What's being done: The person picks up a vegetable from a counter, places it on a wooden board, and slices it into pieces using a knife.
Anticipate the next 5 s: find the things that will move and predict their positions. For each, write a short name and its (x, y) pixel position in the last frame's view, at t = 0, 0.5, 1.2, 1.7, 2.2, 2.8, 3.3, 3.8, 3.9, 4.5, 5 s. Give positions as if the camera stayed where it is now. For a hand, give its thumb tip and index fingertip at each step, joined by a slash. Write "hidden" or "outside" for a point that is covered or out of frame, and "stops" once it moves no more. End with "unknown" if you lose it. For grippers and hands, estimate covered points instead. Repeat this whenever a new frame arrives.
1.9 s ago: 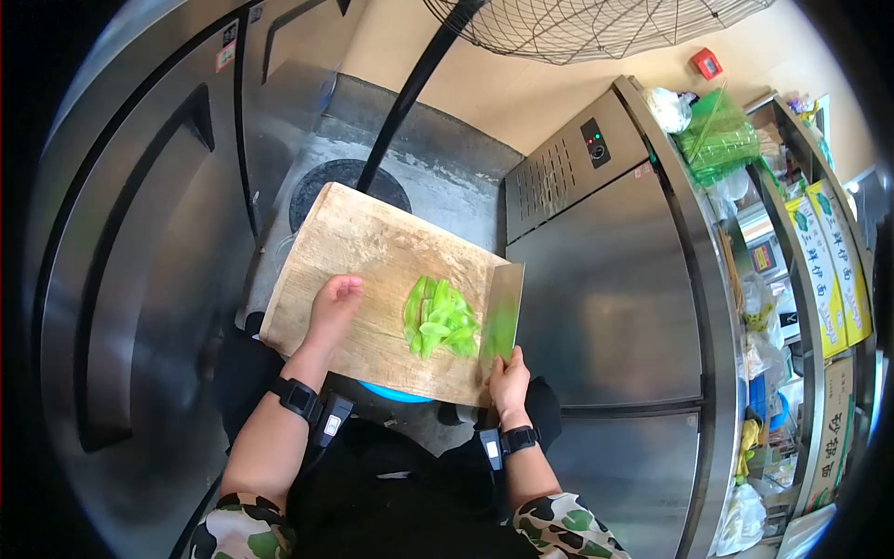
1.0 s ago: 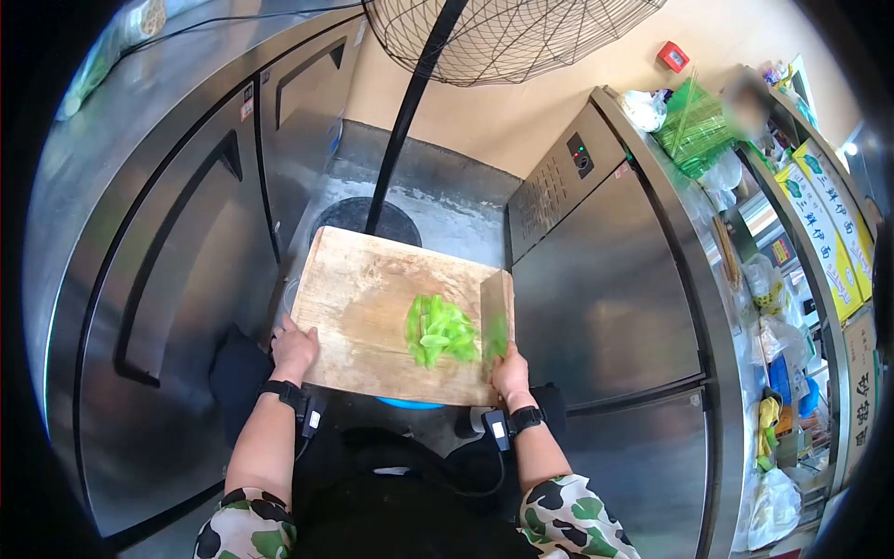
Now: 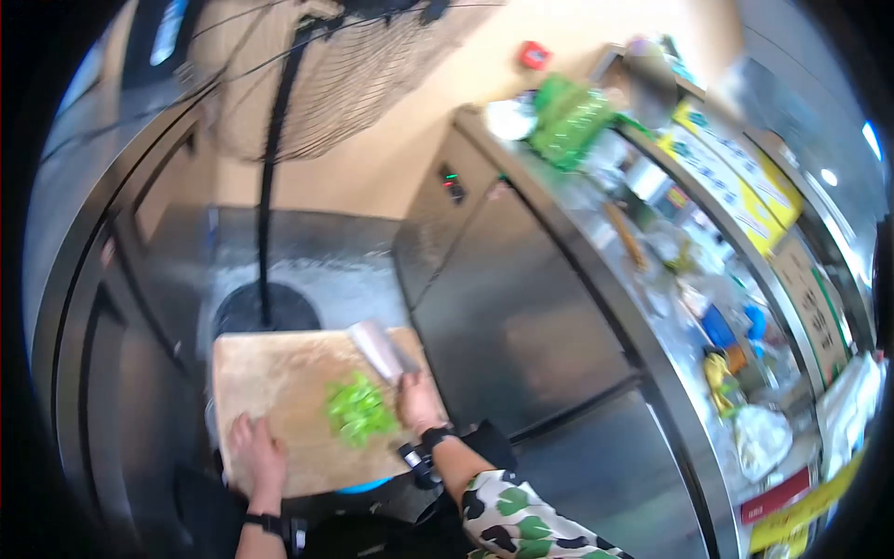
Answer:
long tapered peeled green stalk: hidden (745, 394) (745, 394) (745, 394) (745, 394) (728, 386) (773, 349) (613, 538) (429, 457) (287, 455) (262, 432)
thick peeled green stalk: hidden (756, 416) (727, 418) (788, 376) (825, 360) (719, 404) stops
left hand: (275, 445)/(262, 422) (262, 446)/(257, 422) (274, 457)/(266, 437) (259, 448)/(256, 432) (261, 451)/(259, 438) (264, 456)/(262, 445) (260, 450)/(259, 433) (379, 475)/(348, 425) (394, 494)/(376, 454) (302, 443)/(296, 446) (277, 432)/(252, 416)
right hand: (405, 389)/(406, 381) (569, 377)/(563, 361) (730, 421)/(725, 407) (799, 346)/(807, 341) (849, 300)/(856, 287) (730, 393)/(721, 376) (782, 317)/(787, 311) (648, 448)/(649, 399) (455, 493)/(452, 453) (343, 489)/(328, 469) (346, 435)/(333, 419)

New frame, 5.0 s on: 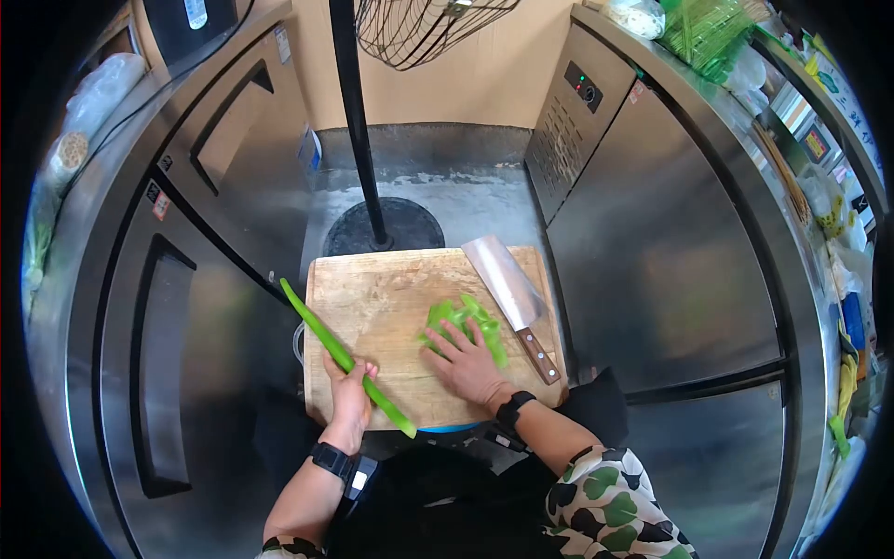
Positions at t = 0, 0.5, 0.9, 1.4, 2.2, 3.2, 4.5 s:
cleaver with wooden handle: (508, 295) (508, 295) (514, 289) (485, 303) (459, 357) (491, 370) (467, 373)
long tapered peeled green stalk: (345, 361) (363, 353) (364, 351) (353, 359) (359, 356) (361, 358) (351, 378)
pile of green vegetable slices: (465, 327) (448, 318) (463, 325) stops
left hand: (363, 361)/(339, 343) (392, 378)/(371, 341) (384, 379)/(388, 360) (382, 382)/(384, 370) (417, 391)/(423, 377) (416, 380)/(431, 369) (421, 402)/(422, 390)
right hand: (440, 370)/(427, 351) (459, 335)/(454, 313) (525, 354)/(527, 328) (495, 366)/(502, 366) (487, 400)/(491, 391) (505, 419)/(512, 405) (482, 421)/(488, 406)

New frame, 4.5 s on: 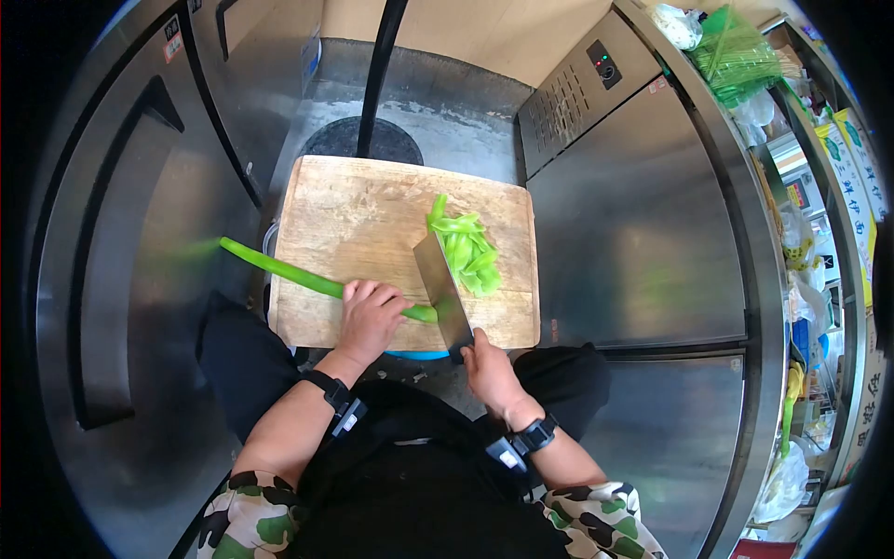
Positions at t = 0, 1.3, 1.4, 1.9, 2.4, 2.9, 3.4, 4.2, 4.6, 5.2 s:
cleaver with wooden handle: (446, 299) (514, 307) (507, 304) (476, 304) (456, 324) (455, 310) (460, 309) (453, 324) stops
long tapered peeled green stalk: (330, 286) (353, 291) (353, 291) (336, 286) (335, 268) (343, 264) (344, 259) (353, 265) stops
left hand: (403, 321)/(408, 307) outside (266, 539)/(256, 534) (404, 324)/(413, 306) (391, 309)/(401, 299) (400, 314)/(407, 301) (401, 305)/(411, 293) (395, 313)/(398, 299) stops
right hand: (464, 348)/(471, 334) (520, 353)/(513, 345) (512, 351)/(505, 343) (496, 353)/(501, 349) (489, 369)/(495, 364) (492, 360)/(494, 352) (496, 361)/(501, 356) (508, 382)/(498, 361) (505, 374)/(501, 359) (504, 371)/(501, 356)

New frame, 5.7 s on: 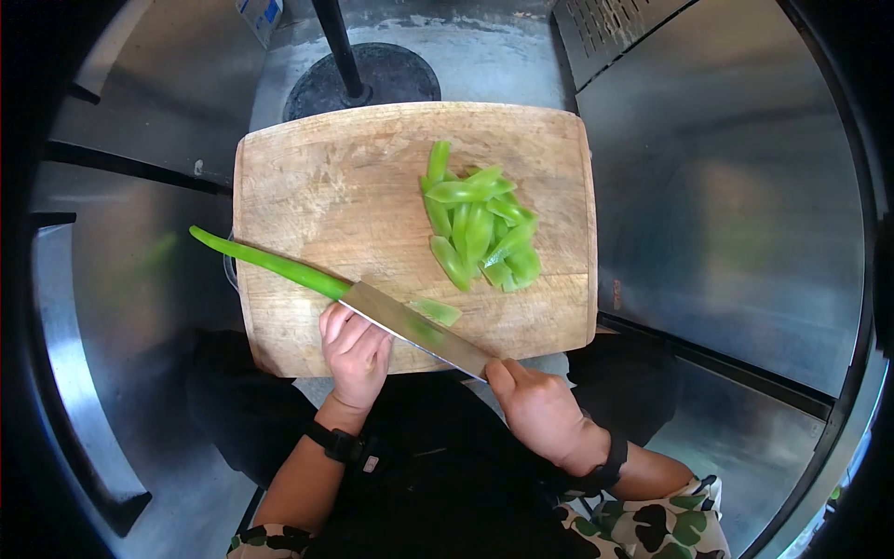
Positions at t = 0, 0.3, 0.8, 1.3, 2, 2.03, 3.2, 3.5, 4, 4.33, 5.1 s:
cleaver with wooden handle: (423, 334) (444, 344) (451, 365) (448, 361) (448, 326) (446, 331) (429, 341) (442, 339) (437, 352) (429, 344) (426, 342)
right hand: (505, 385)/(500, 373) (527, 406)/(518, 389) (531, 420)/(528, 406) (525, 417)/(525, 407) (514, 395)/(515, 386) (516, 400)/(516, 390) (501, 395)/(503, 389) (513, 404)/(513, 396) (510, 413)/(513, 403) (504, 404)/(502, 393) (500, 406)/(500, 394)

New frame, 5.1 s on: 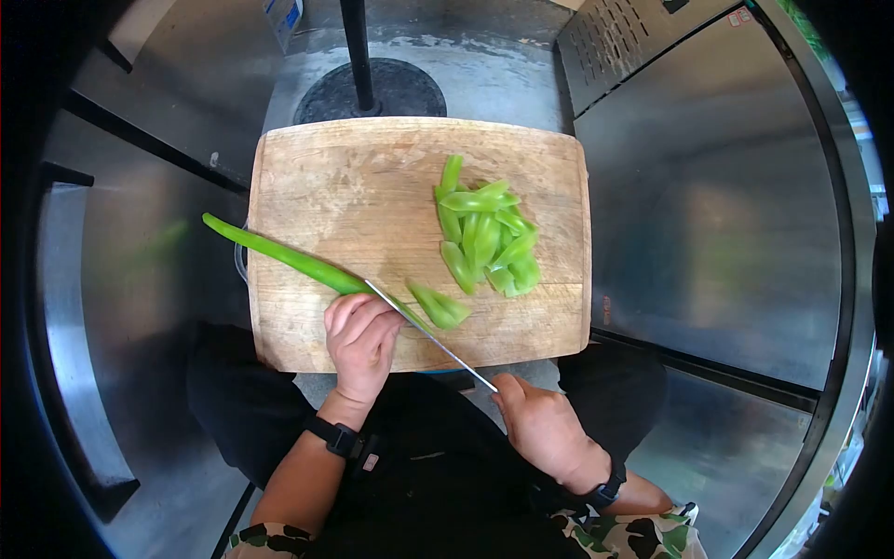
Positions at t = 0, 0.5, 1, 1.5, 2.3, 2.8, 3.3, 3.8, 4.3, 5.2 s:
cleaver with wooden handle: (434, 338) (416, 323) (430, 320) (423, 331) (417, 311) (414, 321) (418, 293) (406, 316) (393, 305) (399, 313)
long tapered peeled green stalk: (316, 268) (315, 268) (313, 270) (311, 266) (303, 265) (298, 263) (295, 262) stops
left hand: (399, 322)/(398, 318) (398, 323)/(399, 317) (395, 320)/(393, 316) (393, 318)/(392, 315) (380, 315)/(379, 309) (378, 315)/(377, 308) (377, 315)/(375, 307) (378, 315)/(374, 306) (378, 314)/(374, 305) (363, 310)/(361, 302)
right hand: (502, 401)/(503, 389) (489, 384)/(484, 371) (489, 388)/(496, 377) (497, 392)/(493, 381) (474, 380)/(484, 373) (476, 387)/(484, 380) (463, 361)/(474, 349) (467, 382)/(477, 375) (453, 366)/(458, 353) (459, 382)/(467, 370)

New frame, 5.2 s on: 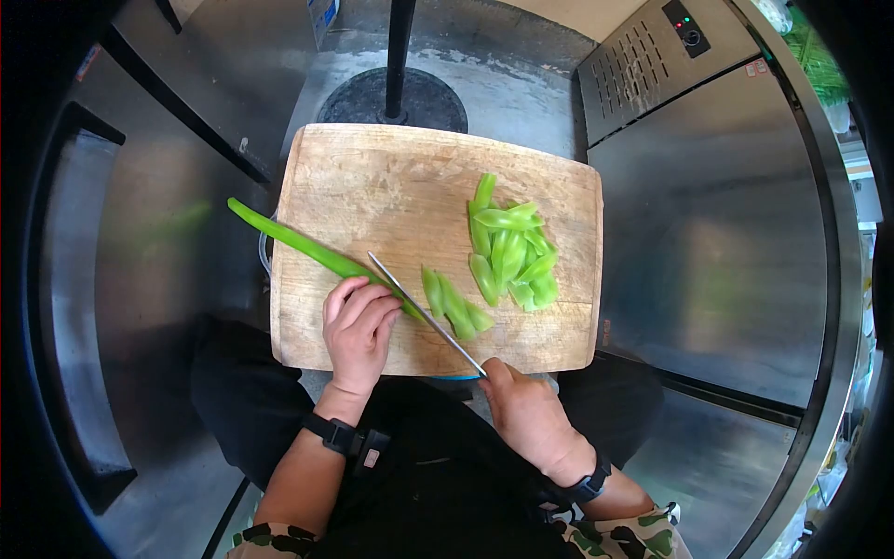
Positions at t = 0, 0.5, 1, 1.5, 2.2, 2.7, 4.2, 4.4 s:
cleaver with wooden handle: (430, 317) (416, 306) (423, 311) (421, 310) (419, 295) (414, 308) (398, 287) (414, 282)
right hand: (484, 386)/(492, 376) (468, 371)/(476, 362) (477, 381)/(485, 370) (473, 380)/(483, 370) (469, 369)/(476, 359) (468, 377)/(475, 366) (447, 354)/(456, 343) (455, 355)/(466, 345)

